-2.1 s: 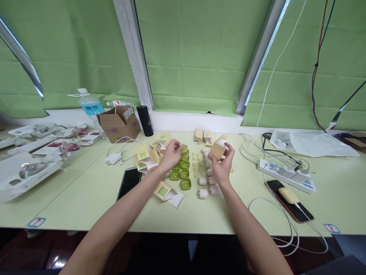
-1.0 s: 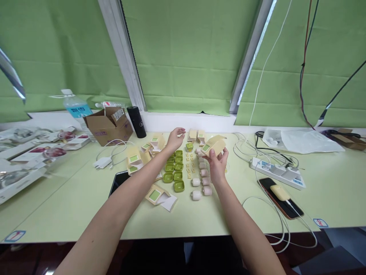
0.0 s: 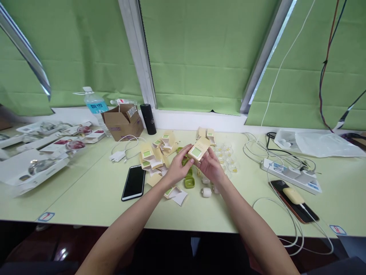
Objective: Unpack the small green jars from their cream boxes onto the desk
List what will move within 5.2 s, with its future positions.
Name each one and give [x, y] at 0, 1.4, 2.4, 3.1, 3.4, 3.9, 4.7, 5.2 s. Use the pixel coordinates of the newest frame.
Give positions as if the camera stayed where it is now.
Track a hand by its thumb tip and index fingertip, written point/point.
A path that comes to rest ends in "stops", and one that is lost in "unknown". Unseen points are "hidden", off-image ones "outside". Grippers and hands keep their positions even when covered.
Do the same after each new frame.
cream cardboard box with green label: [199, 150] [200, 151] [197, 152] [201, 152] [187, 129] [188, 138] stops
left hand: [195, 159]/[194, 146] [195, 157]/[194, 152] [196, 165]/[193, 149] [193, 155]/[188, 161] [183, 132]/[182, 137] [184, 130]/[184, 135] [176, 153]/[176, 155] [177, 154]/[176, 155]
right hand: [204, 153]/[203, 147] [204, 152]/[203, 149] [202, 153]/[197, 153] [202, 152]/[201, 152] [211, 148]/[210, 149] [213, 149]/[211, 151] [205, 144]/[202, 141] [201, 147]/[198, 141]

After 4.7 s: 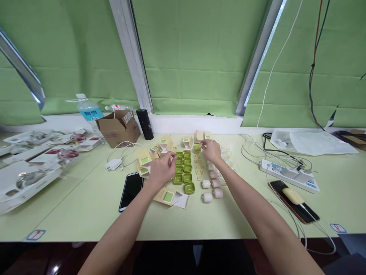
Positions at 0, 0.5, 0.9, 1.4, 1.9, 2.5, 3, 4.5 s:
small green jar base: [197, 149] [196, 146] [190, 158] [203, 159] [232, 141] [246, 142] [217, 151] [188, 162]
clear plastic jar lid: hidden hidden [187, 161] [191, 163] [213, 164] [237, 176] hidden [237, 180]
small pale pink cylinder: hidden hidden hidden [202, 162] [234, 144] [247, 144] [219, 155] [192, 164]
left hand: [175, 158]/[175, 160] [175, 160]/[175, 160] [190, 165]/[187, 150] [194, 168]/[191, 158] [214, 169]/[214, 158] [238, 183]/[234, 173] [207, 166]/[204, 147] [188, 165]/[191, 155]
right hand: [203, 148]/[200, 144] [199, 151]/[196, 145] [189, 164]/[192, 156] [205, 154]/[206, 157] [233, 135]/[233, 138] [245, 135]/[246, 140] [214, 146]/[216, 149] [192, 168]/[187, 158]

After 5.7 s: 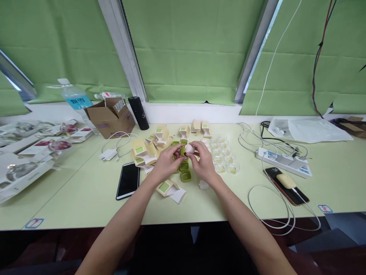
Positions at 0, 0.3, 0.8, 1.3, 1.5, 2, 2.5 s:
small pale pink cylinder: [189, 149] [198, 131] [194, 138] stops
left hand: [185, 157]/[185, 146] [180, 151]/[179, 141] [180, 151]/[178, 140] [180, 151]/[179, 141] [179, 150]/[178, 141] [184, 154]/[185, 144] [181, 146]/[184, 154]
right hand: [189, 153]/[188, 146] [199, 134]/[199, 129] [196, 141]/[196, 142] [199, 142]/[196, 138] [203, 137]/[198, 134] [188, 159]/[185, 143] [187, 157]/[188, 143]

